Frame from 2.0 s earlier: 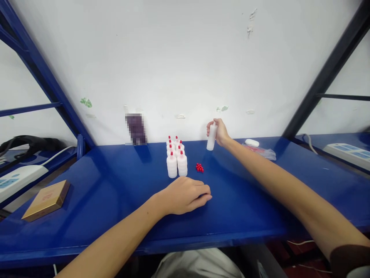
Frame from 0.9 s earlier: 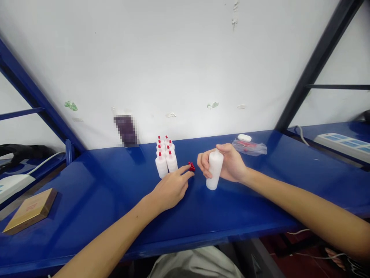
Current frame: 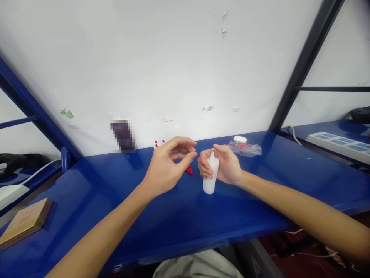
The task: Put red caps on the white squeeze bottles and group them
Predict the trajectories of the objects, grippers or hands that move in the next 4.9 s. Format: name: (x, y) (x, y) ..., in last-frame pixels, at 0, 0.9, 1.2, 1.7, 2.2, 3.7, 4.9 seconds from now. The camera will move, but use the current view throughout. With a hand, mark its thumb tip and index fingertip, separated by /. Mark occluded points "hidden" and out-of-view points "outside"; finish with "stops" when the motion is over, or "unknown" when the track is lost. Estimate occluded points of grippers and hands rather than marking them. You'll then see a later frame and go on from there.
white nozzle lid: hidden hidden (199, 150) (161, 190) hidden hidden (162, 188)
small red cap: hidden hidden (198, 141) hidden hidden hidden (160, 181)
left hand: (196, 155)/(197, 148) (211, 157)/(215, 152) (198, 144)/(196, 143) (161, 186)/(161, 187) (172, 188)/(176, 185) (201, 157)/(201, 158) (188, 144)/(190, 143)
right hand: (211, 145)/(209, 167) (204, 151)/(209, 167) (209, 146)/(200, 164) (205, 155)/(204, 168) (205, 156)/(205, 170) (209, 149)/(207, 172) (207, 146)/(208, 162)

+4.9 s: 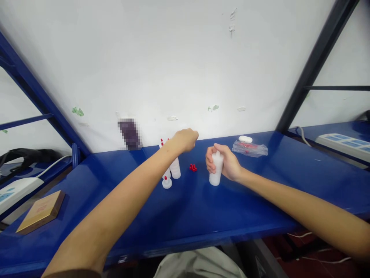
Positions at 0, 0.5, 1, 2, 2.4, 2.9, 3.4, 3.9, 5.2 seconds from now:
stack of white nozzle lids: (216, 169) (216, 169) (216, 169) (213, 174) (213, 175) (214, 176) (213, 180) (213, 180) (211, 177)
white nozzle lid: hidden hidden hidden hidden hidden hidden (167, 175) (166, 181) (166, 182)
small red cap: hidden hidden hidden (214, 151) (197, 157) (180, 163) (165, 168) (164, 175) (164, 176)
right hand: (212, 145)/(213, 161) (211, 144)/(210, 161) (212, 145)/(211, 161) (212, 148)/(208, 167) (213, 150)/(207, 171) (211, 151)/(210, 170) (200, 162)/(209, 171) (213, 172)/(213, 174) (207, 153)/(204, 172)

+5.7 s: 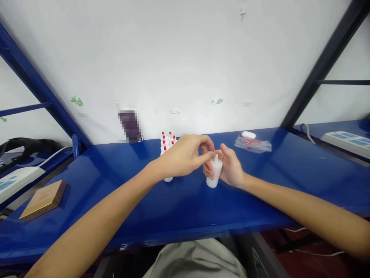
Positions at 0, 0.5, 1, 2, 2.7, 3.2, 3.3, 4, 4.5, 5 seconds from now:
stack of white nozzle lids: (214, 173) (215, 173) (215, 174) (212, 175) (216, 163) (213, 165) (212, 166) (210, 176) stops
small red cap: hidden hidden hidden hidden hidden hidden hidden hidden (207, 156) (162, 156)
left hand: (216, 153)/(215, 156) (214, 157)/(215, 161) (218, 160)/(219, 161) (167, 164)/(164, 166) (194, 172)/(196, 169) (198, 164)/(198, 163) (201, 157)/(201, 156) (210, 163)/(214, 163) (208, 159)/(208, 161) (165, 159)/(162, 160)
right hand: (219, 143)/(211, 168) (216, 148)/(210, 171) (215, 151)/(209, 168) (205, 157)/(204, 169) (215, 142)/(211, 157) (212, 145)/(208, 160) (209, 146)/(206, 162) (206, 154)/(206, 174) (207, 154)/(202, 171) (201, 159)/(202, 173)

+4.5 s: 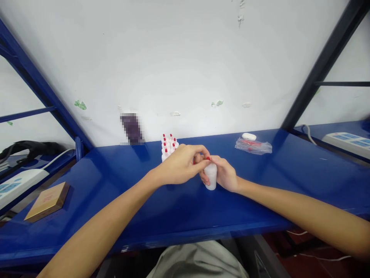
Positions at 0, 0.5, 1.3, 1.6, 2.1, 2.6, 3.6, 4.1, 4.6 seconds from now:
stack of white nozzle lids: (211, 177) (211, 178) (213, 168) (212, 169) (209, 178) (212, 182) (208, 181) (210, 177) (214, 167)
small red cap: (208, 158) (164, 158) (165, 163) (165, 163) (165, 163) (165, 163) hidden hidden hidden
small red cap: hidden hidden hidden hidden (203, 161) (189, 159) (163, 155) (163, 160) (165, 158)
left hand: (209, 161)/(210, 163) (167, 161)/(164, 162) (191, 177)/(196, 165) (190, 175)/(193, 172) (202, 165)/(201, 164) (210, 171)/(212, 172) (165, 158)/(162, 157) (165, 158)/(163, 157) (196, 176)/(193, 163)
right hand: (209, 156)/(204, 173) (202, 161)/(204, 175) (210, 151)/(208, 162) (208, 151)/(203, 163) (205, 156)/(204, 176) (205, 163)/(208, 185) (199, 167)/(197, 176) (201, 161)/(200, 173) (207, 153)/(206, 165)

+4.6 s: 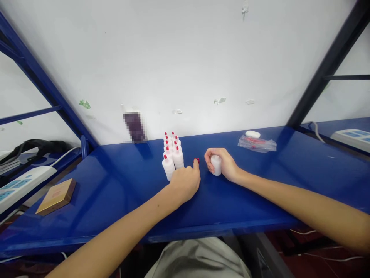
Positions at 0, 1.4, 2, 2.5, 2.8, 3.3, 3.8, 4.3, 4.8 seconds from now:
stack of white nozzle lids: (216, 165) (214, 171) (215, 183) (215, 181) (214, 158) (214, 168) (214, 182) (209, 185) hidden
white nozzle lid: hidden hidden hidden (211, 178) (188, 193) (179, 182) stops
small red cap: hidden (215, 191) (211, 182) (208, 174) (187, 187) (178, 175) stops
small red cap: hidden hidden hidden hidden hidden (199, 163) (197, 187) hidden hidden
left hand: (197, 174)/(195, 161) (213, 192)/(214, 192) (212, 178)/(214, 174) (210, 178)/(211, 177) (187, 187)/(189, 186) (189, 208)/(177, 222) (196, 190)/(200, 182) (197, 192)/(198, 191) (201, 198)/(204, 198)
right hand: (209, 151)/(208, 163) (205, 157)/(208, 172) (203, 170)/(209, 189) (208, 168)/(202, 182) (204, 159)/(204, 162) (202, 166)/(199, 166) (198, 187)/(198, 186) (196, 197)/(189, 182) (199, 200)/(184, 187)

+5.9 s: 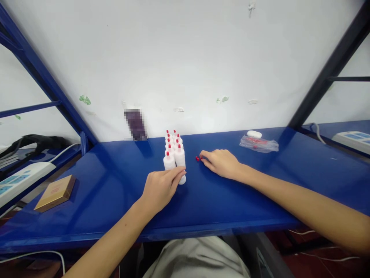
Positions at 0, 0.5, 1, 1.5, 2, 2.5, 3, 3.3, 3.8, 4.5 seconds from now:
small red cap: hidden hidden (200, 161) (197, 187) hidden hidden hidden hidden hidden (180, 160)
left hand: (183, 174)/(184, 170) (181, 174)/(186, 168) (183, 177)/(183, 172) (195, 189)/(200, 182) (213, 182)/(208, 188) (209, 182)/(210, 189) (201, 188)/(205, 188) (201, 187)/(204, 187) (206, 190)/(208, 188) (179, 165)/(179, 161)
right hand: (203, 159)/(201, 159) (204, 160)/(202, 159) (202, 164)/(200, 164) (197, 189)/(196, 187) (202, 170)/(202, 184) (203, 174)/(194, 170) (195, 185)/(195, 187) (194, 187)/(199, 197) (204, 188)/(208, 193) (203, 155)/(205, 165)

